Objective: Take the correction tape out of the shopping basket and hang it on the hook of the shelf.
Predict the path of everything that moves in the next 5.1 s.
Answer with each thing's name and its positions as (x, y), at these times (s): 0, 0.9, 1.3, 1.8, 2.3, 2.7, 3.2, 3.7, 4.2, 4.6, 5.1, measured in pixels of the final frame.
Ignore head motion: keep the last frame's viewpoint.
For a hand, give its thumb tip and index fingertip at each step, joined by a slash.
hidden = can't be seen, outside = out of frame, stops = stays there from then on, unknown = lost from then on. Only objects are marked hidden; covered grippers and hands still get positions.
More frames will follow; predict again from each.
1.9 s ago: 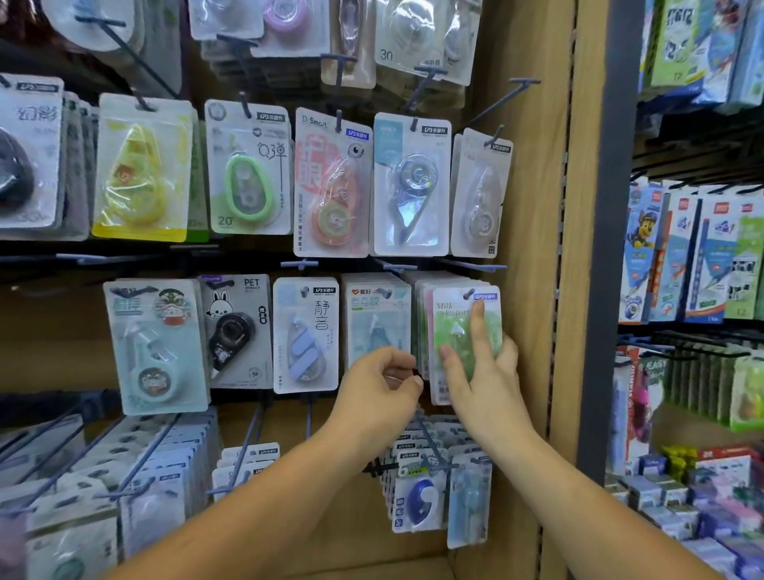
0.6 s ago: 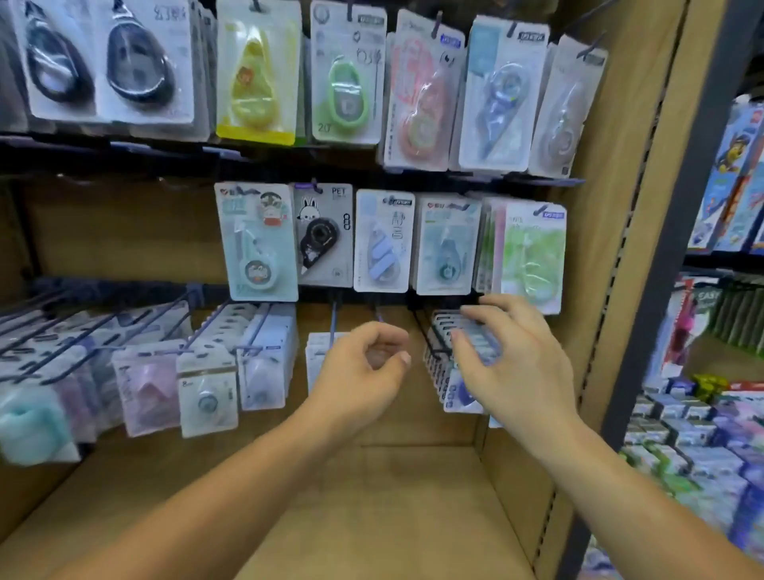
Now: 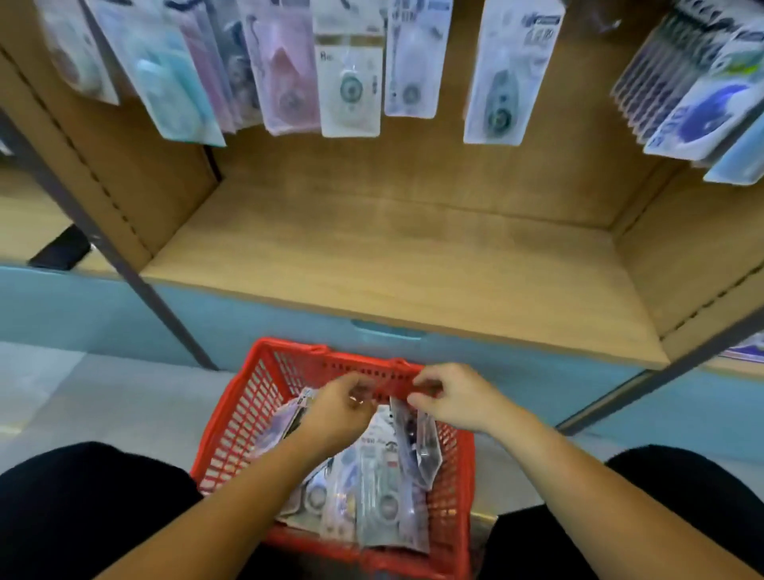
light blue correction tape pack: (403, 437) (393, 421) (357, 424) (343, 424) (341, 412) (322, 376) (384, 312) outside outside outside outside
black panda correction tape pack: hidden hidden hidden hidden (345, 375) (362, 358) (443, 293) outside outside outside outside
grey correction tape pack: (427, 447) (416, 433) (389, 440) (377, 448) (379, 433) (409, 399) (491, 275) hidden hidden hidden hidden
blue 30m correction tape pack: hidden hidden (404, 417) (395, 413) (396, 393) (402, 354) (465, 295) (638, 131) outside outside outside
left hand: (369, 404)/(374, 394) (409, 441)/(395, 433) (370, 450)/(360, 432) (355, 432)/(344, 427) (360, 439)/(341, 418) (340, 391)/(337, 376) (405, 327)/(402, 300) outside outside outside outside
right hand: (407, 399)/(413, 392) (415, 425)/(408, 417) (393, 446)/(392, 442) (374, 454)/(381, 443) (374, 440)/(384, 411) (400, 402)/(412, 370) (461, 283)/(508, 225) outside outside outside outside

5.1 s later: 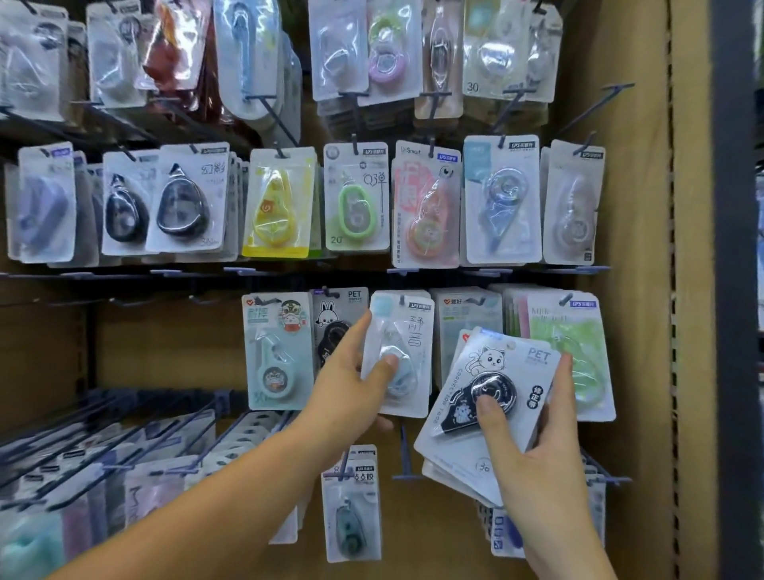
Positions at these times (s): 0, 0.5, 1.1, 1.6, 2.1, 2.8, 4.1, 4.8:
light blue correction tape pack: (398, 353) (392, 320) stops
black panda correction tape pack: (487, 409) (461, 413) (433, 412) (295, 368) (311, 354) (323, 345) (337, 327) (337, 327)
grey correction tape pack: hidden hidden hidden (358, 416) (380, 402) (385, 398) (432, 404) (408, 343)
blue 30m correction tape pack: (451, 481) (431, 494) (405, 496) (304, 482) (368, 330) (375, 323) (480, 374) (471, 398)
left hand: (394, 357)/(375, 306) (383, 403)/(384, 396) (407, 416)/(392, 397) (272, 393)/(265, 386) (288, 383)/(276, 344) (302, 375)/(286, 319) (453, 454)/(406, 361) (419, 377)/(378, 306)
right hand: (485, 395)/(575, 345) (460, 406)/(534, 347) (424, 403)/(499, 340) (364, 406)/(418, 346) (381, 387)/(445, 332) (386, 386)/(449, 325) (439, 385)/(514, 329) (488, 400)/(534, 342)

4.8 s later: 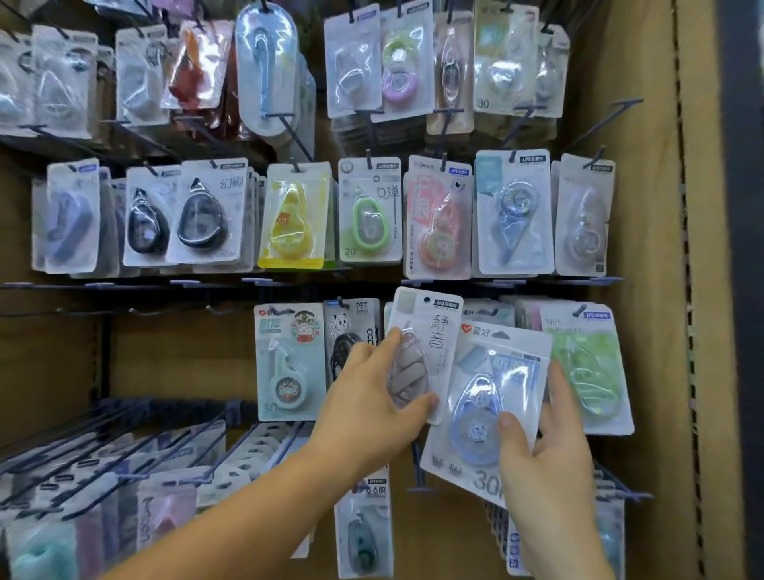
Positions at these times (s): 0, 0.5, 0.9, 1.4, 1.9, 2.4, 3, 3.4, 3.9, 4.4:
grey correction tape pack: (421, 353) (428, 365) (435, 360) (427, 360) (417, 343) (429, 379) (408, 350) (407, 358) (408, 355) (412, 361)
blue 30m correction tape pack: (486, 409) (499, 406) (502, 407) (503, 413) (566, 421) (518, 376) (478, 378) (478, 388) (482, 383) (453, 389)
left hand: (434, 388)/(392, 316) (442, 394)/(404, 327) (452, 392)/(437, 296) (446, 391)/(433, 295) (438, 375)/(415, 284) (438, 421)/(415, 317) (426, 384)/(393, 294) (422, 396)/(412, 297) (432, 396)/(410, 309) (388, 368)/(393, 332)
right hand: (503, 411)/(549, 353) (513, 409)/(569, 351) (513, 406)/(573, 350) (518, 413)/(573, 352) (582, 425)/(631, 359) (537, 370)/(572, 298) (499, 381)/(524, 308) (497, 389)/(522, 317) (503, 387)/(526, 316) (473, 386)/(493, 322)

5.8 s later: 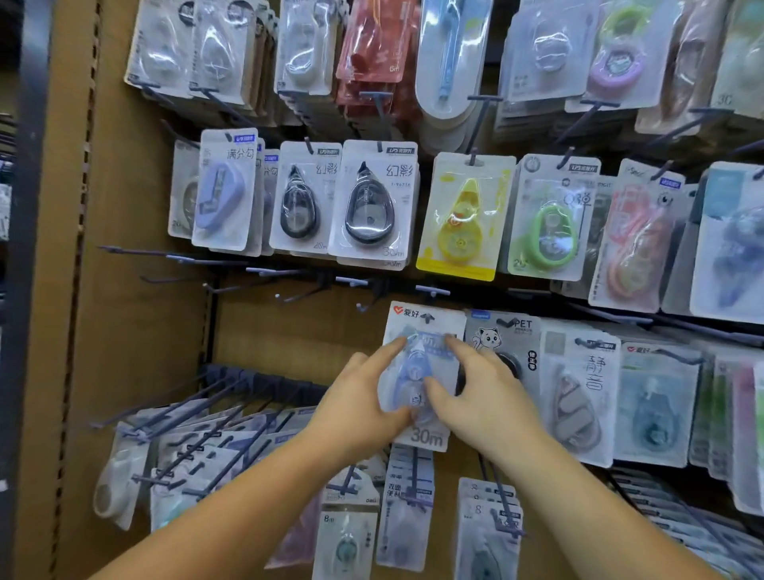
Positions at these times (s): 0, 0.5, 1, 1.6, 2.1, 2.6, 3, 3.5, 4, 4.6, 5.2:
teal cartoon correction tape pack: hidden hidden outside outside outside outside outside outside hidden outside (433, 412)
blue 30m correction tape pack: hidden hidden hidden outside outside outside outside outside outside outside (499, 429)
left hand: (419, 404)/(404, 328) (405, 415)/(395, 344) outside outside outside outside outside outside outside outside (440, 441)/(409, 383)
right hand: (428, 370)/(447, 322) (454, 407)/(460, 370) outside outside outside outside outside outside outside outside (466, 372)/(468, 364)

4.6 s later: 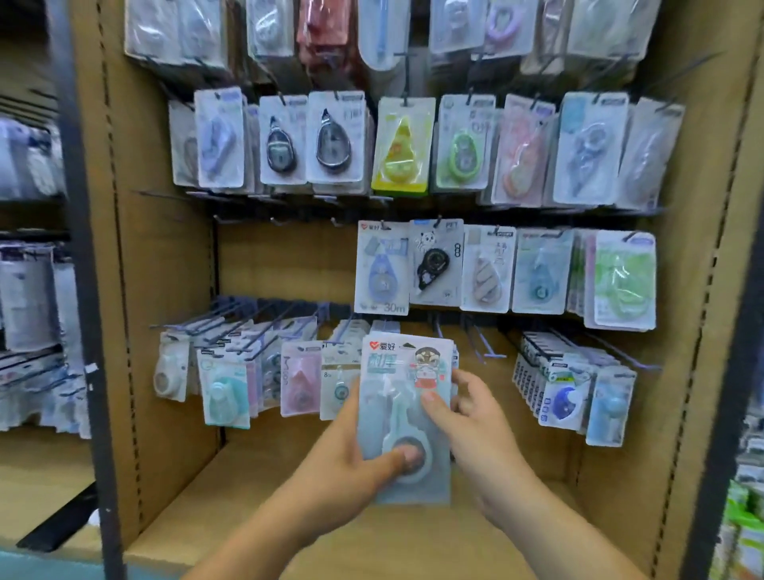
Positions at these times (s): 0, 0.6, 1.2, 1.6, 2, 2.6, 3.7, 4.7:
teal cartoon correction tape pack: (406, 419) (383, 268) (375, 258) (376, 264) hidden hidden hidden hidden
blue 30m correction tape pack: (399, 415) (423, 281) (441, 282) (435, 276) (390, 273) (382, 271) hidden hidden
left hand: (417, 448)/(403, 382) (389, 287)/(369, 259) (372, 276)/(360, 238) (374, 275)/(358, 239) (369, 265)/(362, 231) (376, 280)/(366, 238) outside outside
right hand: (423, 394)/(432, 374) (407, 251)/(409, 248) (464, 255)/(460, 249) (454, 249)/(451, 241) (409, 249)/(409, 236) (399, 252)/(409, 227) outside outside

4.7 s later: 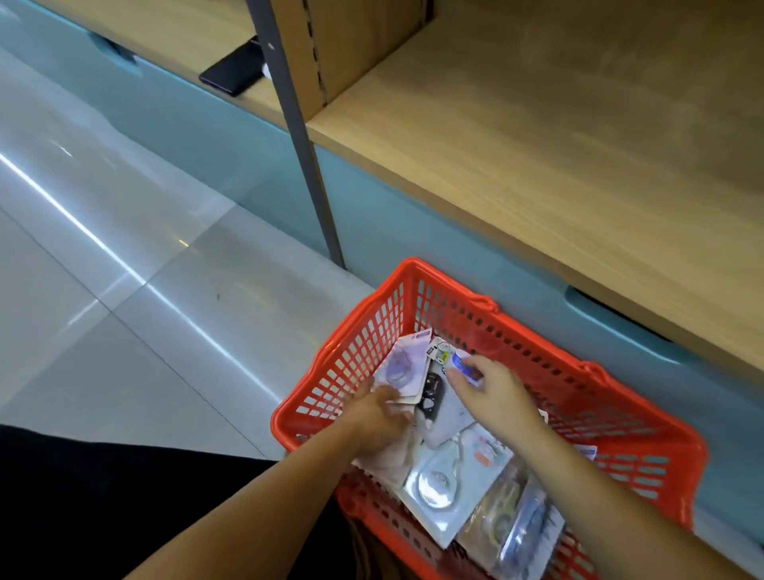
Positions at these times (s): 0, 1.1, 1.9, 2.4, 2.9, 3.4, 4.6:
pink correction tape pack: (389, 452) (412, 469) (503, 365) outside hidden hidden hidden
purple correction tape pack: (402, 365) (421, 389) (723, 264) outside hidden hidden hidden
white-backed correction tape pack: hidden (425, 437) (627, 366) outside hidden hidden hidden
left hand: (410, 408)/(399, 394) (418, 390)/(409, 393) (498, 318)/(508, 301) outside/(754, 192) unknown
right hand: (448, 373)/(457, 370) (441, 401)/(440, 399) (697, 262)/(665, 240) outside unknown

